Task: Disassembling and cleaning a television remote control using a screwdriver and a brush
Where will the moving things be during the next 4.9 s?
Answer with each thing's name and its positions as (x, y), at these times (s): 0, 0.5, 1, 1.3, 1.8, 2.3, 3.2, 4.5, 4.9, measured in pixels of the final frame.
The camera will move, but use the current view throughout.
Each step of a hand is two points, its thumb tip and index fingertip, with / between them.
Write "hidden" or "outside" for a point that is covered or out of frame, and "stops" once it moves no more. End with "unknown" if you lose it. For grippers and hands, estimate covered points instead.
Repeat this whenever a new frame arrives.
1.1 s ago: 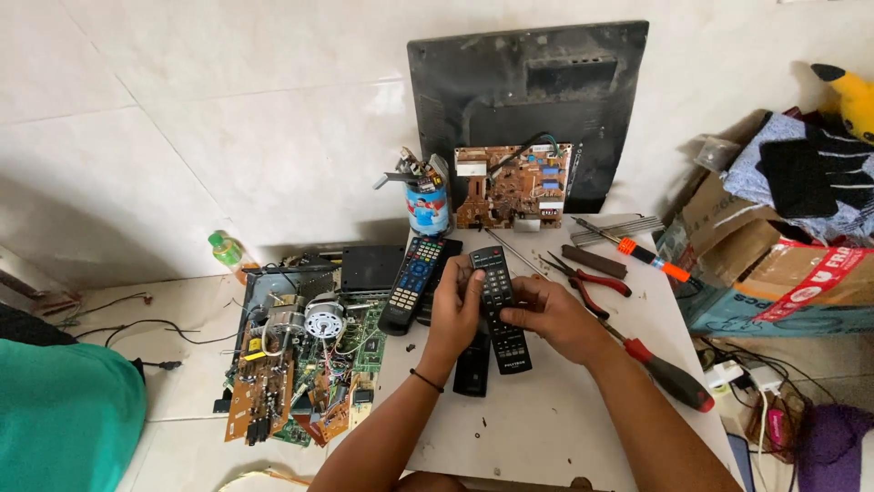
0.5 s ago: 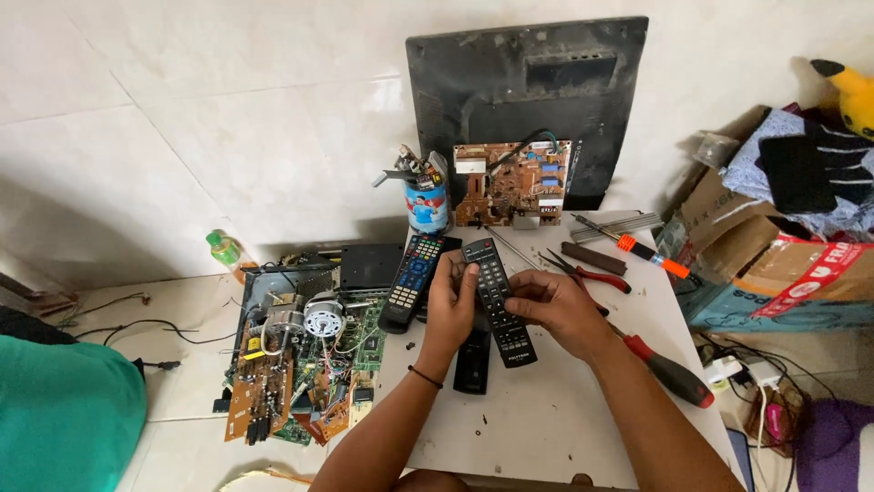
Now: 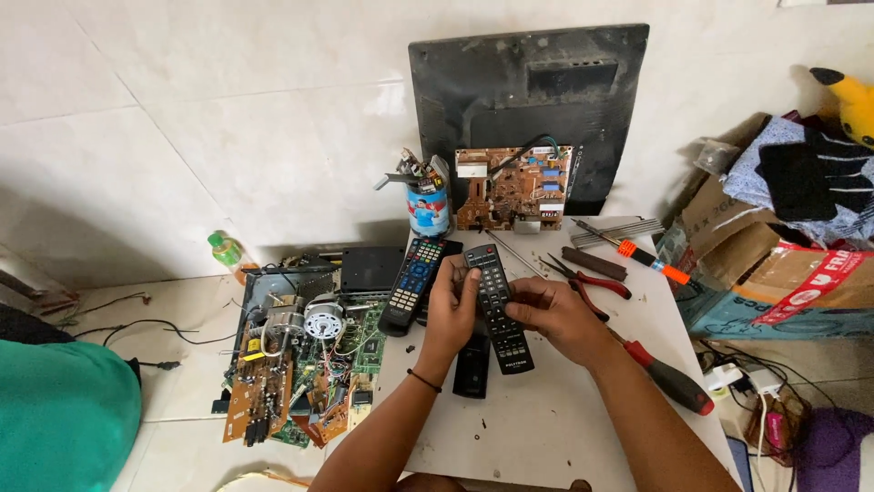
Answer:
black TV remote with grey buttons: (498, 309) (496, 308) (495, 303) (488, 299) (479, 294) (475, 292) (472, 293) (467, 289) (467, 286)
left hand: (472, 265)/(479, 273) (468, 264)/(477, 274) (466, 263)/(472, 279) (454, 262)/(463, 276) (444, 260)/(451, 268) (440, 261)/(446, 276) (438, 261)/(443, 273) (431, 258)/(436, 272) (429, 257)/(436, 268)
right hand: (497, 305)/(493, 296) (491, 309)/(488, 289) (499, 298)/(495, 293) (492, 323)/(488, 295) (493, 337)/(487, 314) (492, 330)/(488, 311) (496, 336)/(489, 321) (502, 337)/(488, 307) (502, 333)/(488, 298)

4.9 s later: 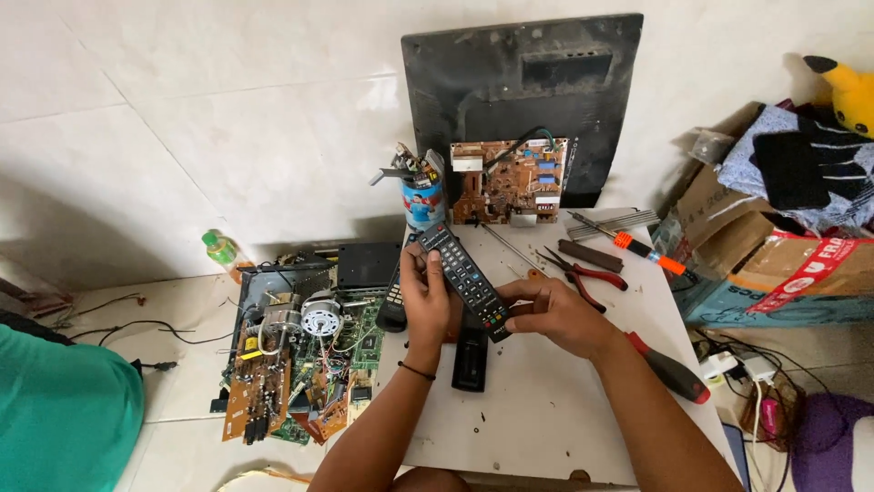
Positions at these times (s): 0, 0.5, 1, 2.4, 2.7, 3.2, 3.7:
black TV remote with grey buttons: (466, 282) (466, 283) (468, 283) (484, 268) (506, 267) (505, 275) (504, 283)
small black battery cover: hidden hidden hidden hidden (443, 261) (457, 267) (461, 276)
left hand: (428, 252)/(435, 264) (425, 253)/(435, 266) (427, 256)/(435, 264) (443, 264)/(451, 237) (459, 262)/(455, 239) (473, 265)/(476, 255) (505, 276)/(485, 277)
right hand: (501, 328)/(487, 294) (502, 329)/(487, 297) (503, 311)/(488, 304) (524, 288)/(499, 274) (542, 277)/(515, 269) (513, 278)/(531, 258) (509, 284)/(532, 278)

